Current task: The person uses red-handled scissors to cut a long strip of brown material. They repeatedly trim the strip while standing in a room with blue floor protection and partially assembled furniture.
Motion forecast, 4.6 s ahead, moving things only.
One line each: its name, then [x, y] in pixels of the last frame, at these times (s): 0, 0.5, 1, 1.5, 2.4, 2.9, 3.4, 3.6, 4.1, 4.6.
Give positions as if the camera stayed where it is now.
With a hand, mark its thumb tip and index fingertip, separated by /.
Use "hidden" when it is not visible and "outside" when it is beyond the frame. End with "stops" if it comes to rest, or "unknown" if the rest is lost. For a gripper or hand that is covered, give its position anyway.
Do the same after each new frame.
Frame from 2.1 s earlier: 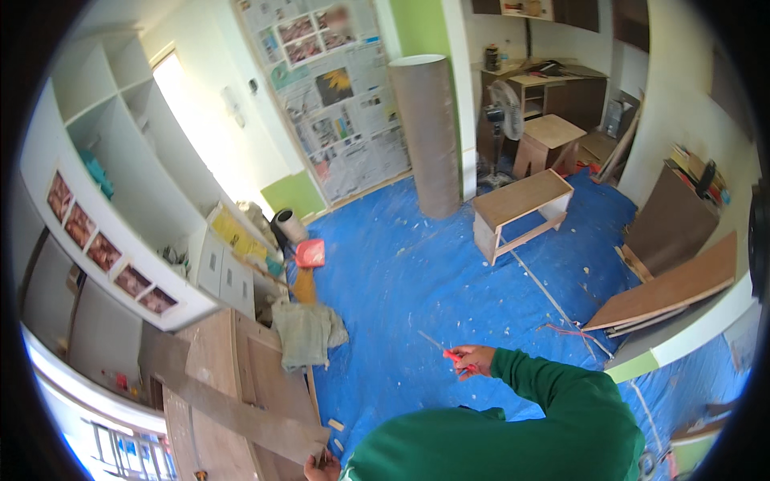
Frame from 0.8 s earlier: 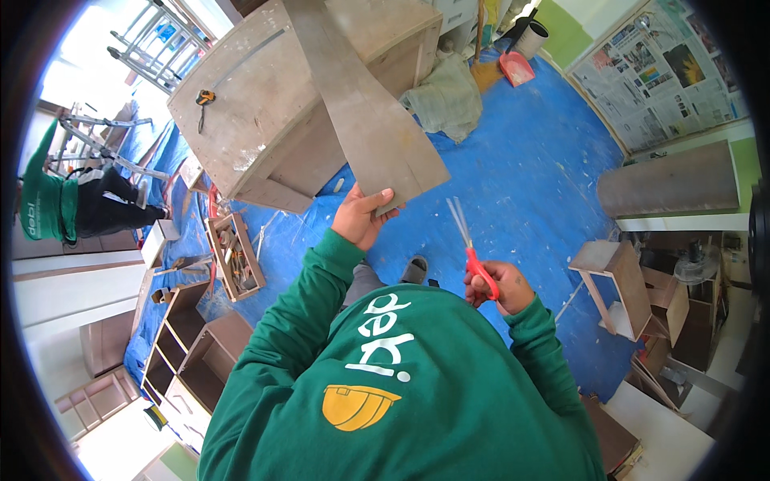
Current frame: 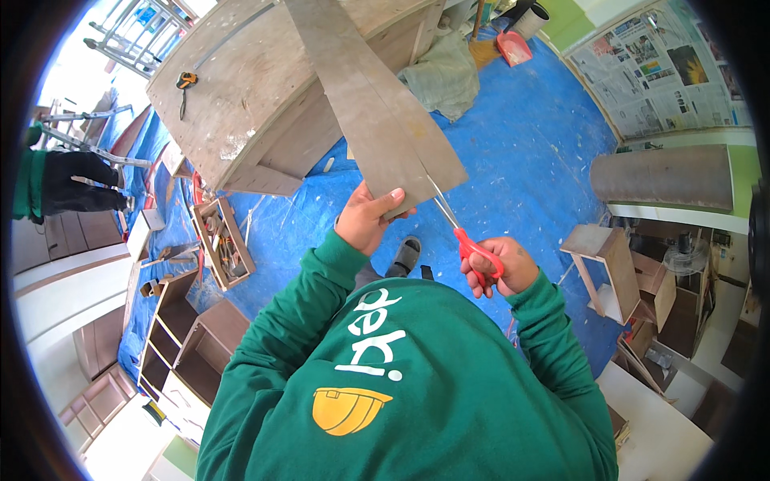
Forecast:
long brown laminate strip: [371, 101] [372, 102] [367, 104] [365, 114] [369, 110] [374, 125] [382, 163] [379, 172] [380, 178] [381, 179]
red-handled scissors: [460, 232] [447, 218] [440, 223] [451, 239] [443, 214] [430, 208] [423, 218] [420, 224] stops
left hand: [401, 189]/[404, 176] [401, 197]/[394, 176] [400, 212]/[405, 187] [398, 212]/[402, 192] [403, 211]/[406, 192] [403, 229]/[402, 200] [396, 203]/[402, 203] [393, 209]/[398, 207] [391, 215]/[397, 211] [390, 216]/[395, 211]
right hand: [473, 253]/[468, 268] [453, 240]/[453, 254] [447, 241]/[447, 259] [467, 246]/[462, 273] [454, 217]/[457, 247] [429, 215]/[430, 239] [418, 235]/[425, 246] [413, 241]/[419, 247] [408, 236]/[412, 244] [406, 244]/[413, 247]

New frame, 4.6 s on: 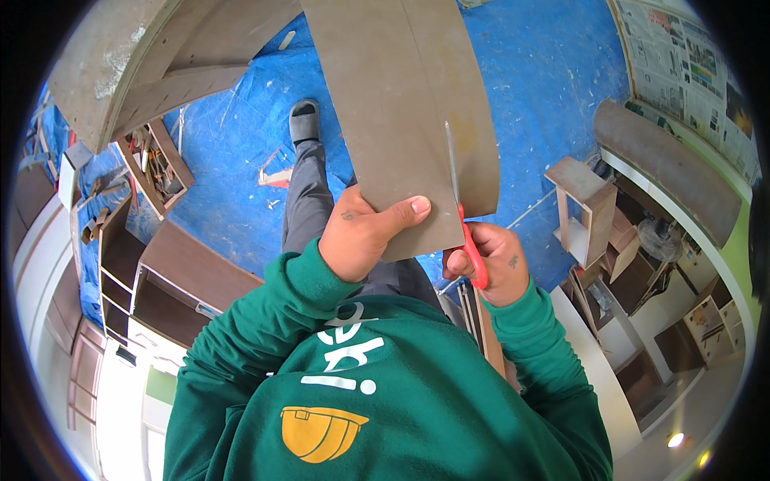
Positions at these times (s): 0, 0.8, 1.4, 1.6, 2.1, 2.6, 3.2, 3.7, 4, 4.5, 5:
right hand: [445, 258]/[446, 248] [443, 258]/[446, 252] [442, 259]/[445, 256] [442, 260]/[445, 256] [447, 259]/[444, 250] [451, 251]/[435, 237] [466, 253]/[431, 233] [463, 260]/[445, 252] [462, 267]/[446, 254] [456, 268]/[445, 248] [452, 266]/[443, 246]

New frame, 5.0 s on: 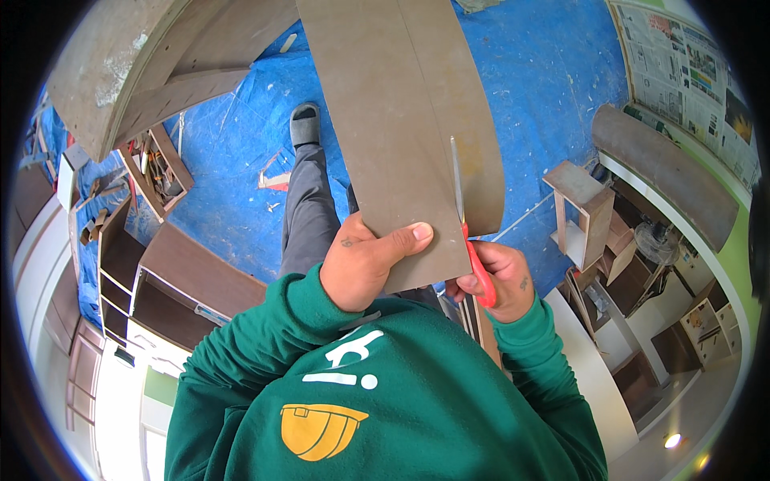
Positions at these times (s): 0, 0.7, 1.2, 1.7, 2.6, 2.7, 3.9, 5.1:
red-handled scissors: [464, 227] [462, 227] [461, 227] [459, 225] [459, 223] [459, 223] [452, 230] [444, 221]
right hand: [455, 279]/[446, 258] [453, 278]/[446, 265] [455, 279]/[446, 271] [455, 275]/[443, 255] [452, 272]/[442, 257] [452, 272]/[442, 257] [460, 272]/[433, 256] [441, 266]/[438, 267]

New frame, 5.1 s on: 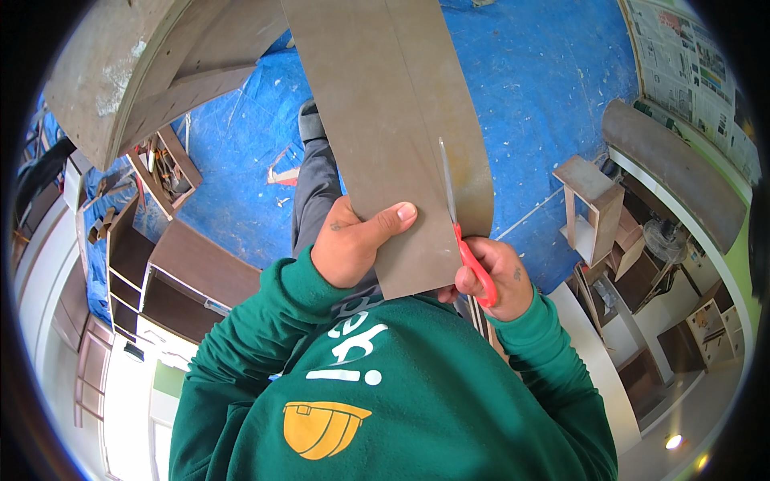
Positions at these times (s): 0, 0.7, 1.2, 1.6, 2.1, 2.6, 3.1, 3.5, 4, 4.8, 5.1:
red-handled scissors: [457, 228] [459, 233] [454, 231] [454, 232] [451, 229] [452, 227] [452, 227] [451, 225] [450, 223] [445, 219] [447, 217]
right hand: [454, 275]/[450, 273] [452, 281]/[446, 273] [447, 279]/[443, 275] [447, 278]/[439, 271] [441, 278]/[440, 276] [443, 275]/[441, 274] [444, 275]/[440, 275] [444, 273]/[437, 271] [443, 273]/[442, 272] [439, 268]/[436, 268] [442, 262]/[440, 263]

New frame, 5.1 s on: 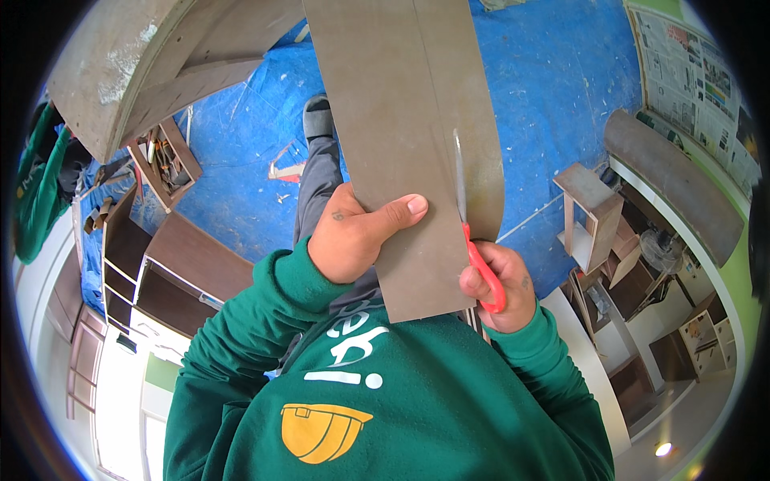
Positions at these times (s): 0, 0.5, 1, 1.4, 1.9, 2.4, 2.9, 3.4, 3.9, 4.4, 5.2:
long brown laminate strip: [409, 139] [408, 134] [403, 134] [402, 135] [400, 135] [399, 135] [399, 136] [396, 135] stops
red-handled scissors: [466, 227] [463, 225] [460, 226] [460, 225] [456, 224] [456, 223] [456, 221] [455, 218] [453, 216] stops
right hand: [461, 273]/[455, 272] [454, 275]/[449, 277] [452, 273]/[450, 276] [451, 272]/[449, 275] [447, 273]/[446, 275] [450, 271]/[444, 274] [446, 269]/[444, 274] [447, 265]/[444, 270] stops

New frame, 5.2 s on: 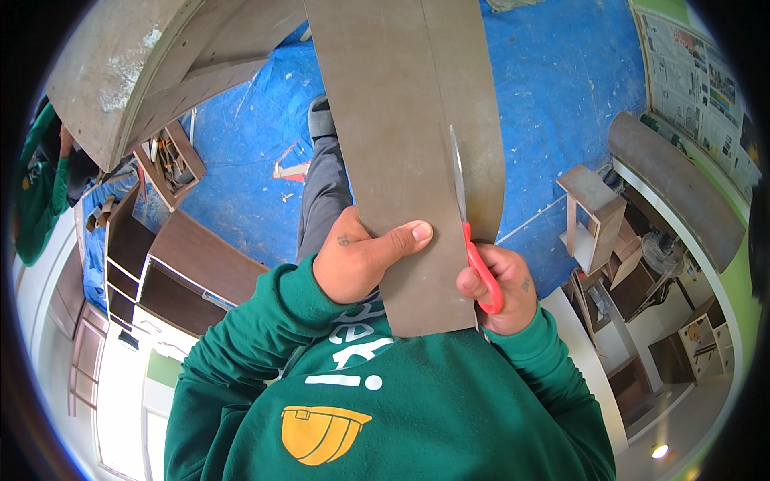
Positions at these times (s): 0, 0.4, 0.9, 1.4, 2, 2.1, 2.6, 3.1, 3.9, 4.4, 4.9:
long brown laminate strip: [410, 146] [411, 146] [408, 146] [409, 146] [408, 147] [407, 147] [407, 147] [408, 146] [409, 139] [411, 123] [476, 155]
red-handled scissors: [466, 226] [467, 224] [464, 223] [466, 224] [463, 224] [463, 223] [464, 222] [465, 221] [464, 213] [570, 288] [548, 254]
left hand: [426, 225]/[433, 209] [427, 227]/[435, 213] [424, 227]/[433, 213] [426, 230]/[437, 213] [422, 233]/[431, 217] [421, 232]/[432, 218] [424, 236]/[437, 214] [424, 237]/[438, 219] [422, 224]/[427, 206] [400, 211]/[421, 192] [383, 256]/[440, 201]
right hand: [458, 275]/[454, 277] [458, 274]/[453, 276] [455, 271]/[452, 275] [454, 273]/[452, 275] [451, 278]/[449, 275] [449, 280]/[450, 276] [452, 277]/[456, 276] [454, 276]/[459, 275] [457, 263]/[453, 263] [586, 333]/[542, 307] [550, 259]/[531, 264]

